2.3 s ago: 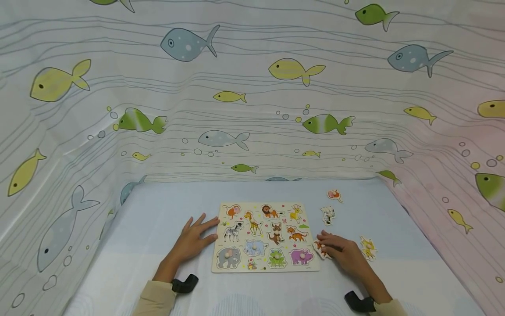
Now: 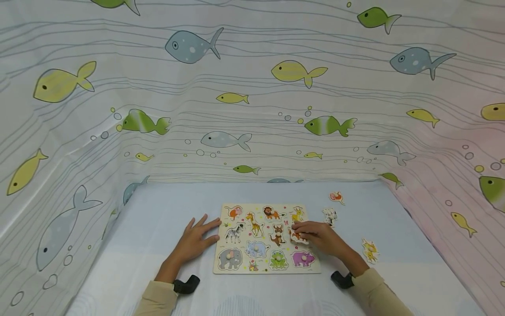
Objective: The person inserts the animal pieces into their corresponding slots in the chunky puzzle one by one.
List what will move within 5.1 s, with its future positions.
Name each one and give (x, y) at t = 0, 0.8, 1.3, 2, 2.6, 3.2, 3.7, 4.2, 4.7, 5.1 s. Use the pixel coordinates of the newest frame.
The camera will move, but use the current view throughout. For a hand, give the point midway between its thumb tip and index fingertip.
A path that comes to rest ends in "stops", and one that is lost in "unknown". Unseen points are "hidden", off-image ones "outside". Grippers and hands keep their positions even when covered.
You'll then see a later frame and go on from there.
right hand: (294, 235) (292, 240) (291, 241) (292, 232) (321, 231) (358, 231) (374, 238) (373, 239) (368, 243) (366, 245)

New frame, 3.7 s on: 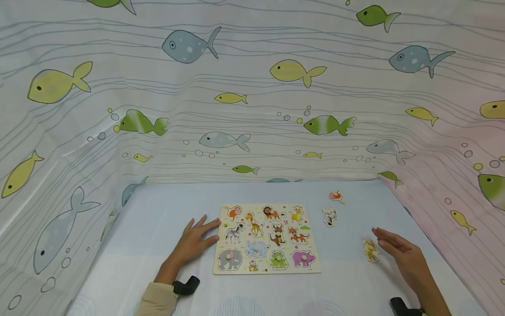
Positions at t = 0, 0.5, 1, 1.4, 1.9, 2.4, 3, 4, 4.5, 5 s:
right hand: (374, 237) (373, 238) (368, 242) (366, 244) (364, 245) (364, 245) (365, 246) stops

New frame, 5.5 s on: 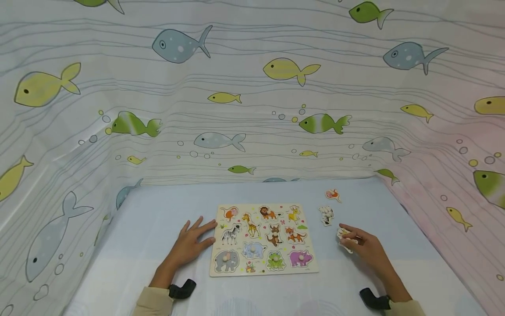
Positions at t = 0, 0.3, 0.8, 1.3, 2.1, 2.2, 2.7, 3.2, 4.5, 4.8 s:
yellow animal puzzle piece: (346, 239) (334, 232) (323, 226) (314, 220) (300, 211) (298, 211) (295, 212) (294, 213) stops
right hand: (337, 241) (327, 235) (315, 229) (305, 222) (295, 208) (293, 207) (287, 209) stops

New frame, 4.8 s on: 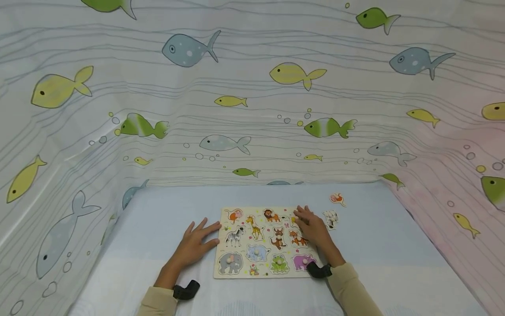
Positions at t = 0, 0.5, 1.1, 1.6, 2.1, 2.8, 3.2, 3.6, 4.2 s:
right hand: (291, 216) (293, 215) (293, 213) (307, 205) (333, 206) (325, 217) stops

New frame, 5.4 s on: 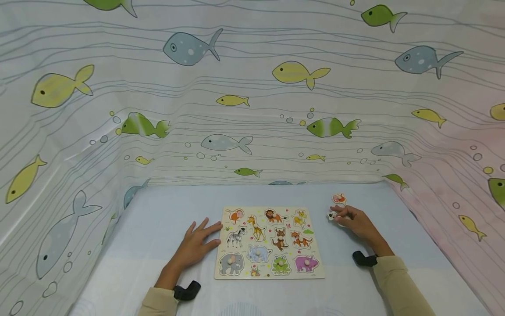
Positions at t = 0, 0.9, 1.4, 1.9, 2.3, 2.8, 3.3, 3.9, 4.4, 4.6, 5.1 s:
zebra puzzle piece: (335, 218) (337, 220) (331, 223) (327, 223) (323, 223) (312, 221) (303, 223) (296, 221) (282, 223) (272, 224) (253, 229)
right hand: (332, 220) (329, 218) (321, 221) (317, 214) (316, 215) (307, 215) (298, 217) (291, 215) (278, 217) (268, 218) (248, 220)

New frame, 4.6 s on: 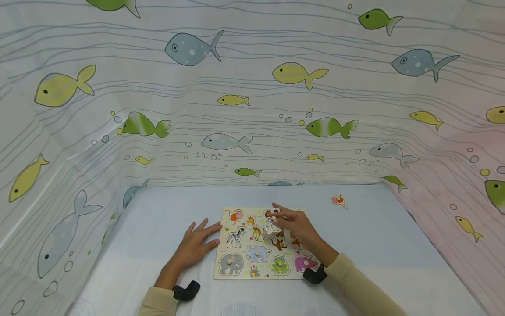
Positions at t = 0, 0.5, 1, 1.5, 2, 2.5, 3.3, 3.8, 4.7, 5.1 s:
zebra puzzle piece: (272, 225) (253, 229) (240, 229) (234, 232) (233, 235) stops
right hand: (268, 219) (248, 220) (235, 224) (229, 227) (227, 230) stops

